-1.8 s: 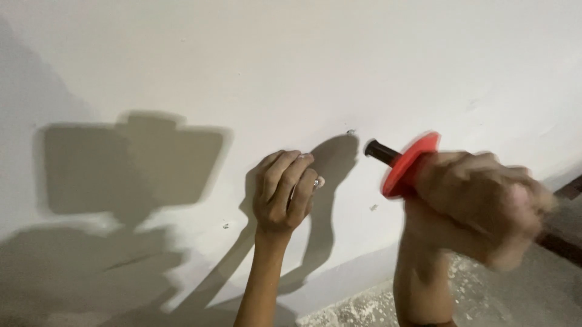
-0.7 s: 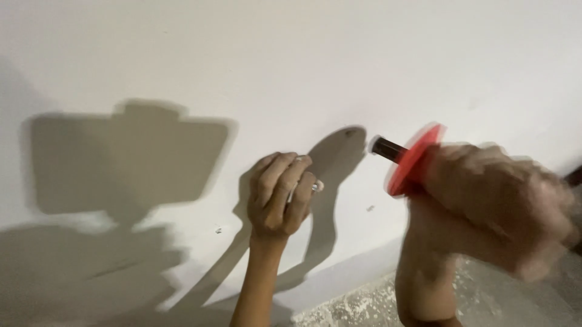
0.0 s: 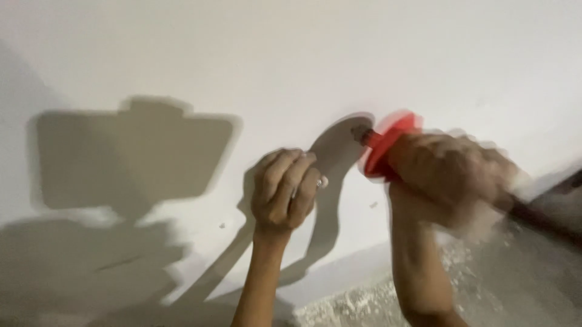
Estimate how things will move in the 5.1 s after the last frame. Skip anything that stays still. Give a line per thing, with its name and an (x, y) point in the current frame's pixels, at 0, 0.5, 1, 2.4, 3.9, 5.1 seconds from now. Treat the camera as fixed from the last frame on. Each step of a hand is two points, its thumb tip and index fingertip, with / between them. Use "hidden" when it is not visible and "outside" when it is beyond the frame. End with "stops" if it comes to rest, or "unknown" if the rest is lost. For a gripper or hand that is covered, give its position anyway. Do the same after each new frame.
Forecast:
steel chisel with red hand guard: (450, 177) (439, 164) (397, 252) outside outside outside
left hand: (323, 168)/(313, 170) (318, 166)/(310, 169) (328, 239)/(324, 238) outside (325, 243)/(320, 245) (339, 222)/(329, 209)
right hand: (499, 185)/(488, 215) (434, 138)/(438, 177) (372, 233)/(392, 257) outside outside outside

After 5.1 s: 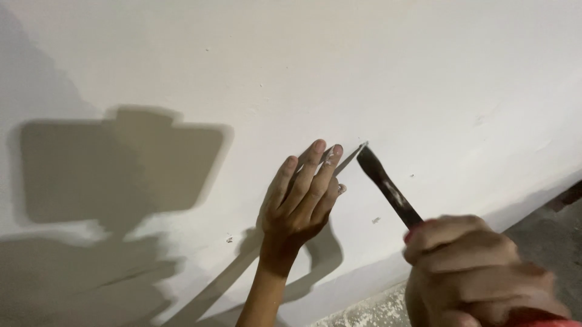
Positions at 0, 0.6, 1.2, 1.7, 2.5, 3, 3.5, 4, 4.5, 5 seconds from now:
steel chisel with red hand guard: (468, 282) (528, 246) (538, 235) (559, 263) (514, 224) (567, 238) (527, 206) (529, 203) (542, 212) (567, 233)
left hand: (343, 179)/(336, 171) (346, 178)/(342, 171) (344, 171)/(345, 172) (343, 172)/(341, 173) (349, 171)/(340, 171) (353, 172)/(343, 174) (355, 170)/(347, 173) (356, 169)/(346, 174) (363, 168)/(354, 174) (365, 168)/(360, 175)
right hand: (453, 296)/(455, 296) (515, 283)/(492, 279) (526, 268)/(496, 266) (545, 258)/(508, 257) (568, 254)/(506, 237) outside/(540, 247) (563, 210)/(536, 236) (564, 229)/(531, 239) (560, 216)/(524, 228) outside/(543, 236)

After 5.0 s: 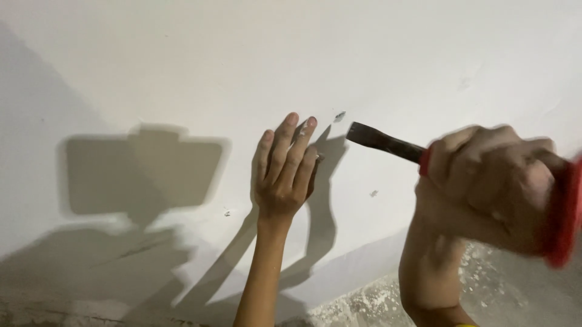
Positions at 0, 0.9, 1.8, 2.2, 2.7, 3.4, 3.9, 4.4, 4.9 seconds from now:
steel chisel with red hand guard: (491, 183) (516, 205) (454, 159) (474, 164) (465, 153) (496, 182) (457, 142) (442, 134) (463, 167)
left hand: (314, 144)/(313, 151) (320, 148)/(315, 153) (328, 143)/(322, 152) (335, 146)/(326, 151) (332, 143)/(326, 150) (337, 142)/(327, 149) (333, 143)/(327, 151) (322, 138)/(318, 145) (321, 143)/(314, 150)
right hand: (525, 180)/(477, 191) (507, 169)/(458, 176) (477, 157)/(469, 184) (509, 144)/(477, 171) (534, 167)/(486, 180) (507, 149)/(458, 167) (527, 135)/(469, 157) (520, 157)/(453, 160) (506, 156)/(457, 175)

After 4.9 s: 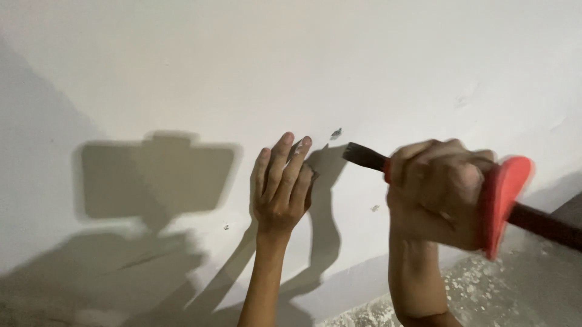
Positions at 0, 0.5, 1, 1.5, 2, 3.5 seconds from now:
steel chisel with red hand guard: (446, 191) (459, 192) (414, 160) (432, 177) (464, 193) (452, 176)
right hand: (483, 183)/(441, 198) (488, 176)/(441, 181) (481, 173)/(437, 181) (473, 168)/(448, 190) (479, 158)/(448, 174) (475, 172)/(439, 177)

